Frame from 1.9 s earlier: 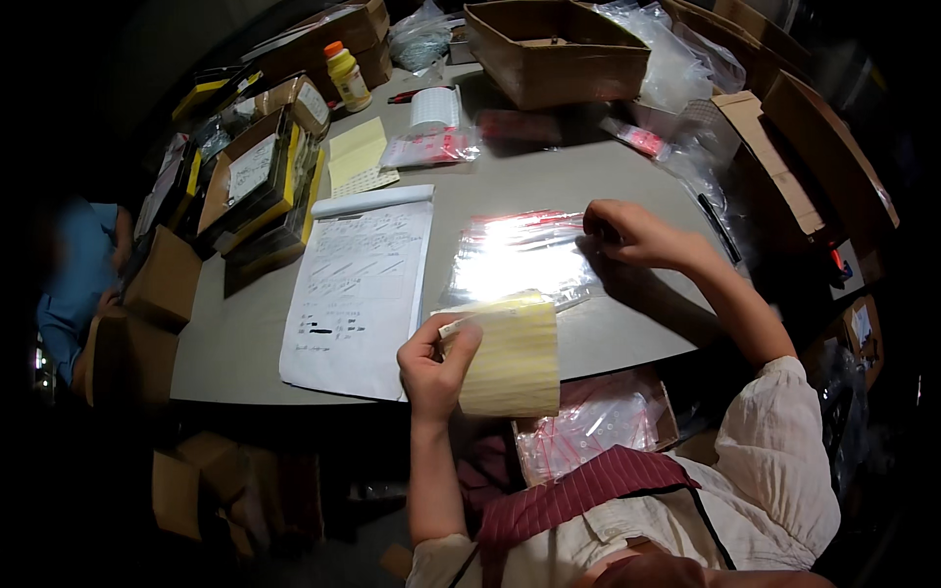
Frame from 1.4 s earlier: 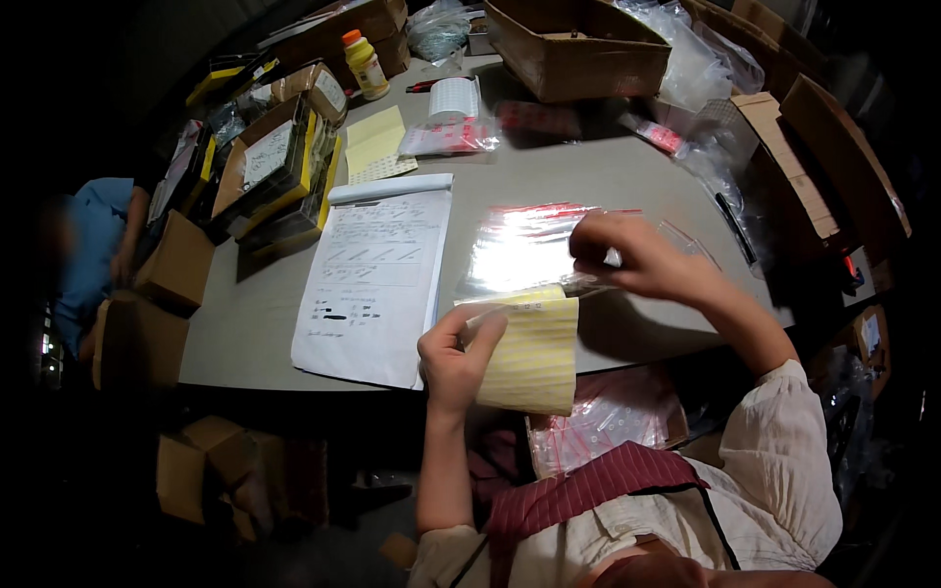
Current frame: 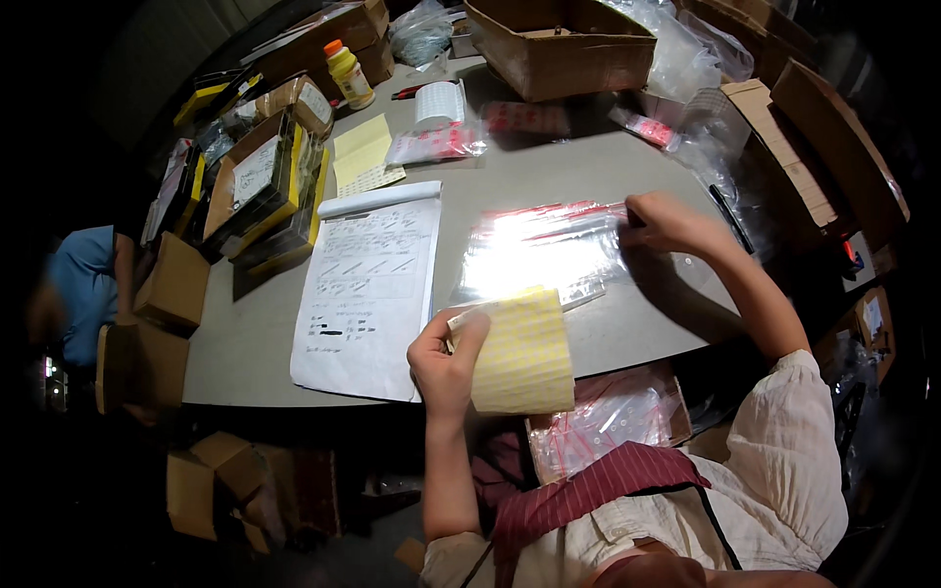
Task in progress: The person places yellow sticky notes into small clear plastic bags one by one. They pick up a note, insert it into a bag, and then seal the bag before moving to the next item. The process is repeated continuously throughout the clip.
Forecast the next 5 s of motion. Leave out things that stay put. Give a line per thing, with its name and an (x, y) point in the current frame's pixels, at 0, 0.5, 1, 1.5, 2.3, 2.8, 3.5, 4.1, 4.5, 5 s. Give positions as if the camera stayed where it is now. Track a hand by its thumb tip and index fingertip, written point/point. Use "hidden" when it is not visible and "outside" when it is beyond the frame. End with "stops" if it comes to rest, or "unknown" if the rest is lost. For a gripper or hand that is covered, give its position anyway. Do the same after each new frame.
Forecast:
yellow sticker sheet: (519, 354) (530, 351) (538, 364) (522, 374) (524, 364) (535, 366) (569, 378) (549, 371) (552, 375) (558, 378)
left hand: (480, 319)/(479, 313) (489, 322)/(497, 310) (498, 326)/(503, 321) (480, 321)/(487, 327) (480, 315)/(486, 331) (492, 327)/(497, 330) (534, 333)/(536, 327) (503, 329)/(509, 328) (504, 333)/(509, 331) (512, 335)/(515, 333)
right hand: (628, 238)/(638, 222) (630, 233)/(624, 212) (551, 307)/(553, 287) (532, 333)/(522, 315) (634, 220)/(638, 209) (610, 232)/(601, 213) (573, 325)/(558, 304) (622, 242)/(608, 216) (606, 231)/(608, 220) (618, 209)/(621, 195)

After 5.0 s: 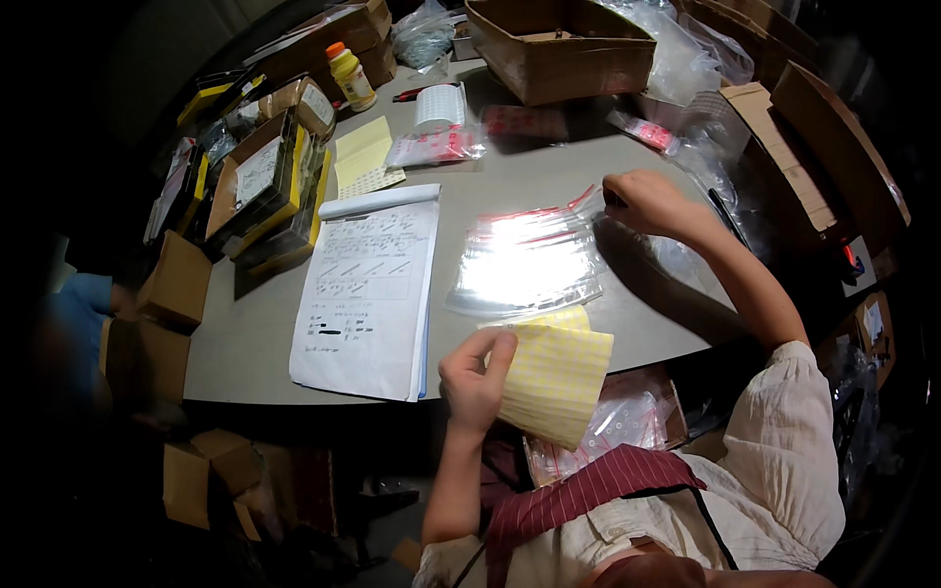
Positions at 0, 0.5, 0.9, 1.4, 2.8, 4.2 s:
yellow sticker sheet: (553, 381) (554, 380) (557, 379) (556, 377) (555, 377) (609, 396)
left hand: (508, 338)/(511, 335) (509, 339)/(511, 334) (512, 338)/(513, 332) (515, 335)/(517, 326) (507, 337)/(512, 330) (584, 356)/(587, 347)
right hand: (617, 213)/(620, 199) (626, 205)/(631, 190) (611, 218)/(603, 202) (550, 311)/(545, 290) (575, 238)/(566, 219) (626, 334)/(623, 316)

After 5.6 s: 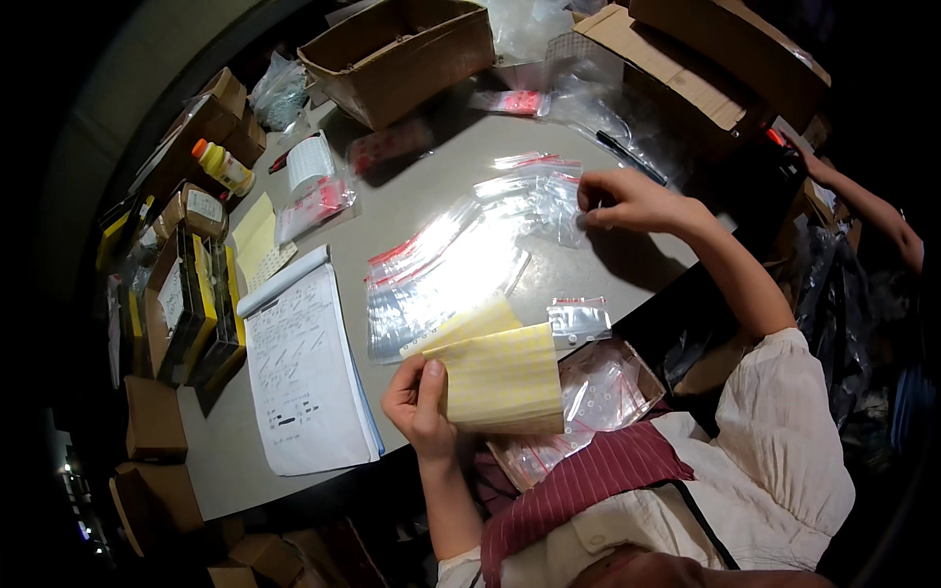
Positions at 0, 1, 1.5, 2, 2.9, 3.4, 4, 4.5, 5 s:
yellow sticker sheet: (497, 375) (488, 367) (490, 365) (519, 383) (532, 407) (517, 400) (506, 390) (496, 395) (497, 394)
small clear zip bag with red strip: hidden hidden hidden (592, 284) (592, 284) (593, 229) (594, 215) (569, 337) hidden
small clear zip bag with red strip: (559, 203) (547, 200) (574, 202) (640, 182) (640, 182) (640, 182) hidden hidden hidden
left hand: (431, 363)/(439, 362) (423, 358)/(431, 353) (420, 362)/(428, 352) (464, 386)/(461, 378) (482, 375)/(487, 373) (462, 374)/(467, 380) (451, 377)/(456, 374) (429, 389)/(437, 373) (431, 385)/(439, 375)
right hand: (588, 225)/(590, 213) (575, 211)/(569, 190) (595, 219)/(602, 167) (611, 367)/(598, 339) (575, 371)/(567, 361) (606, 237)/(607, 239) (607, 217)/(621, 203) (588, 344)/(587, 297) (560, 180)/(552, 169)

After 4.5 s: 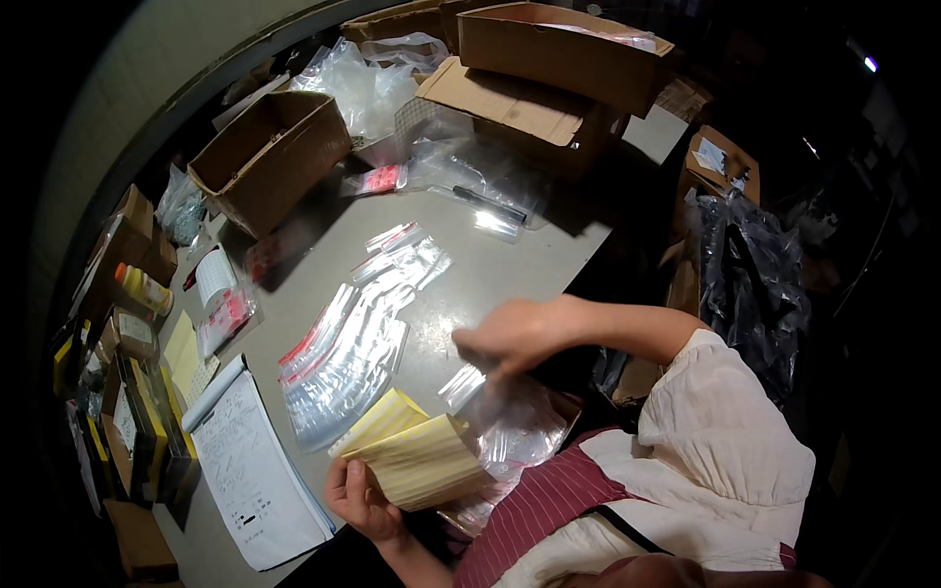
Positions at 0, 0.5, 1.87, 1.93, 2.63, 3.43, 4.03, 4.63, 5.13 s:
yellow sticker sheet: (416, 457) (415, 456) (411, 444) (411, 443) (432, 454) (402, 507) (395, 508) (399, 505) (408, 515)
small clear zip bag with red strip: hidden hidden hidden hidden (501, 286) (491, 302) (484, 305) (495, 302) (472, 335)
left hand: (354, 465)/(358, 449) (355, 461)/(359, 451) (358, 456)/(362, 448) (357, 457)/(360, 447) (376, 474)/(377, 460) (338, 532)/(343, 518) (334, 530)/(340, 515) (331, 533)/(337, 516) (330, 538)/(342, 530)
right hand: (488, 389)/(478, 346) (429, 244)/(421, 235) (445, 248)/(413, 234) (448, 246)/(421, 214) (490, 371)/(469, 363) (508, 288)/(507, 296) (505, 289)/(496, 285) (505, 299)/(478, 269) (525, 353)/(491, 348)

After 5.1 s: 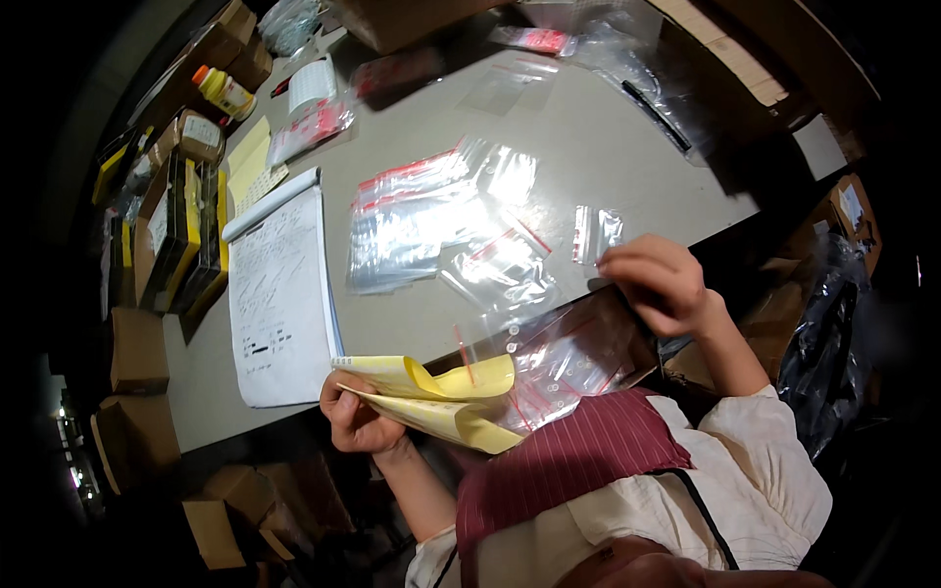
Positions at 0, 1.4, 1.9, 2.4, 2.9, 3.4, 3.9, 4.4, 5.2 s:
yellow sticker sheet: (438, 400) (487, 381) (532, 408) (514, 364) (513, 355) stops
small clear zip bag with red strip: (597, 237) (586, 218) stops
left hand: (342, 399)/(359, 393) (429, 368)/(430, 356) (494, 369)/(499, 354) (470, 323)/(469, 318) (472, 328)/(469, 325) (471, 331)/(468, 326) (477, 330)/(474, 327) (467, 321)/(466, 318) (459, 325)/(461, 323)
right hand: (637, 282)/(611, 259) (616, 348)/(590, 346) (517, 340)/(510, 319) (521, 190)/(514, 174) (517, 116)/(520, 100) (556, 64)/(555, 46) (459, 304)/(455, 291) (469, 191)/(452, 177) (565, 181)/(590, 151)

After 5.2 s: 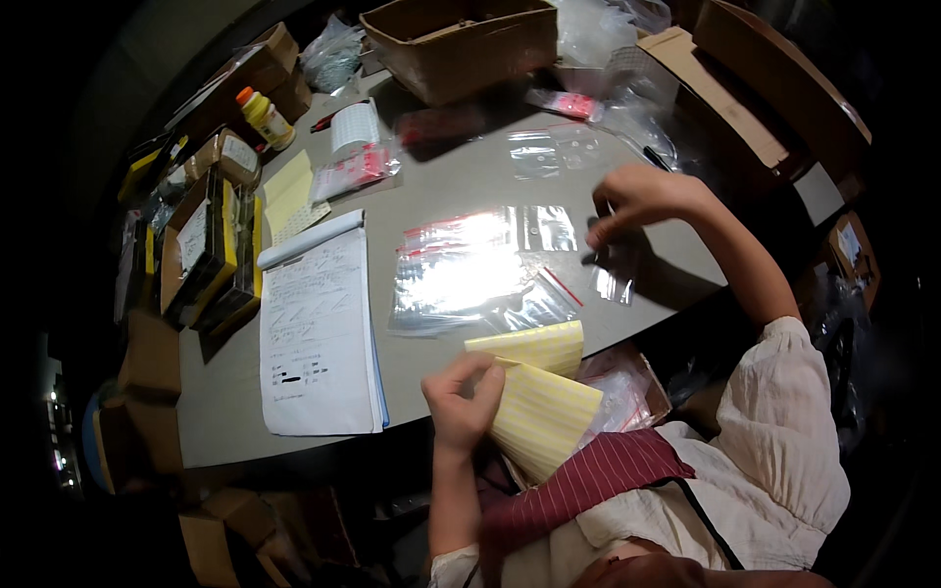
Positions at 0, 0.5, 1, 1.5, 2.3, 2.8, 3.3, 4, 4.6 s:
yellow sticker sheet: (540, 400) (529, 406) (530, 398) (526, 399) (546, 411) (495, 429) (474, 458) (450, 478) (459, 478)
small clear zip bag with red strip: (613, 275) (599, 285) (585, 257) (589, 239) (606, 249) (618, 256) (593, 277) hidden hidden
small clear zip bag with red strip: (573, 147) (573, 147) (573, 147) (573, 147) (568, 178) hidden hidden hidden hidden
small clear zip bag with red strip: (548, 228) (548, 228) (548, 228) (548, 228) (535, 234) (573, 263) (560, 263) hidden hidden
left hand: (491, 372)/(492, 370) (479, 381)/(484, 377) (480, 377)/(483, 372) (467, 397)/(478, 383) (496, 385)/(504, 385) (422, 408)/(445, 407) (393, 407)/(416, 414) (369, 411)/(391, 421) (375, 411)/(391, 420)
right hand: (588, 241)/(609, 213) (637, 294)/(618, 280) (607, 251)/(590, 233) (607, 239)/(601, 192) (551, 251)/(534, 212) (591, 386)/(575, 345) (596, 341)/(583, 248) (614, 431)/(591, 401) (571, 328)/(573, 311)

